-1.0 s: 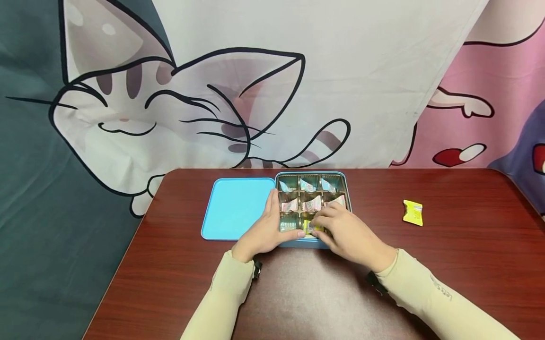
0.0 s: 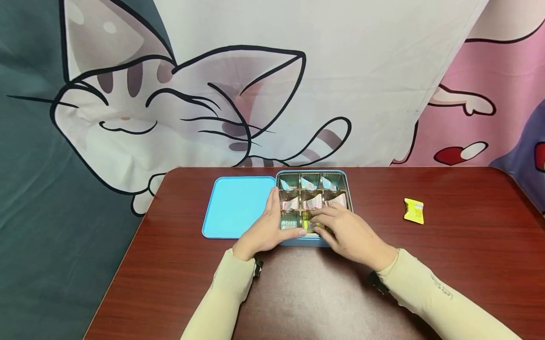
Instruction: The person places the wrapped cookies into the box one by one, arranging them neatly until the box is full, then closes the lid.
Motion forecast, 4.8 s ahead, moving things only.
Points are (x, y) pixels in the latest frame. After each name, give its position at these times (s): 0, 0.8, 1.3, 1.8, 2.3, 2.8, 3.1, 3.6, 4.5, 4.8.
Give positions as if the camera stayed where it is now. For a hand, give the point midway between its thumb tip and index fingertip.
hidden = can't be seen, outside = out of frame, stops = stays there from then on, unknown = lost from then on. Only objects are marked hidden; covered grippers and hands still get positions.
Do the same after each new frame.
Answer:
right hand: (311, 228) (324, 224) (341, 218) (364, 213) (388, 209) (403, 212) (407, 213) (409, 213) (416, 212) (415, 209)

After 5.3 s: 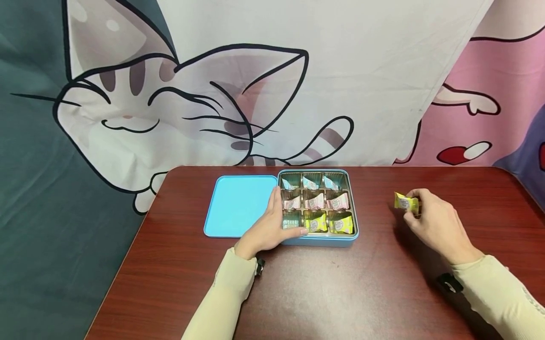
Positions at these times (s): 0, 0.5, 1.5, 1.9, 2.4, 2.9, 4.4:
yellow wrapped cookie: (407, 203) (396, 202) (373, 202) (358, 203) (337, 208) (315, 213) (291, 222)
right hand: (412, 206) (401, 205) (379, 205) (363, 205) (340, 209) (317, 214) (290, 220)

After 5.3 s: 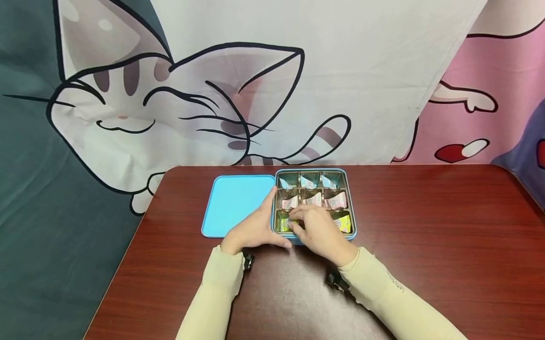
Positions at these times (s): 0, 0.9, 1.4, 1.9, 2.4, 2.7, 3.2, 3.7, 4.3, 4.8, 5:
blue box lid: (239, 205) (239, 205) (239, 205) (239, 205) (239, 205) (241, 205) (238, 206) (234, 208) (228, 207) (222, 203) (222, 202)
left hand: (283, 213) (271, 214) (242, 204) (218, 199) (207, 202) (202, 202) (201, 207) (197, 209) (189, 211) (177, 208) (175, 204)
right hand: (288, 221) (278, 226) (253, 247) (240, 260) (241, 263) (241, 264) unknown

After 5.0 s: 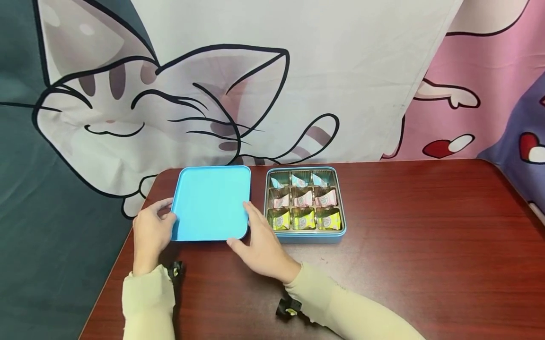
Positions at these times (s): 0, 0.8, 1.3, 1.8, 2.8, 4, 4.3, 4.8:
blue box lid: (212, 203) (228, 181) (239, 173) (250, 168) (268, 158) (293, 170) (300, 173) (301, 181)
left hand: (167, 207) (180, 186) (194, 179) (207, 175) (217, 167) (252, 178) (261, 184) (270, 193)
right hand: (235, 219) (267, 188) (282, 181) (292, 178) (308, 159) (334, 166) (332, 171) (326, 188)

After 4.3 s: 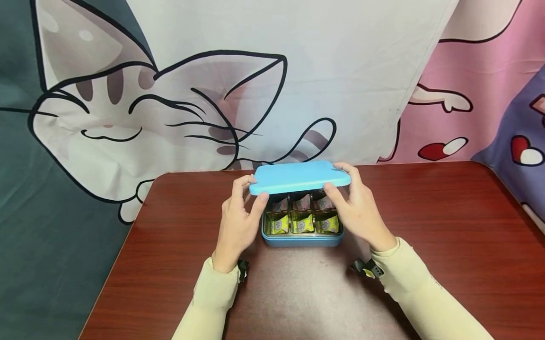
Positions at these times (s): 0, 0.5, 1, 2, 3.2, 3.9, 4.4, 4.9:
blue box lid: (298, 177) (300, 184) (300, 191) (302, 202) stops
left hand: (260, 187) (269, 197) (274, 213) (279, 224) (276, 229) (271, 218) (278, 190) (279, 190)
right hand: (330, 174) (325, 191) (321, 208) (324, 221) (328, 225) (326, 216) (321, 189) (321, 189)

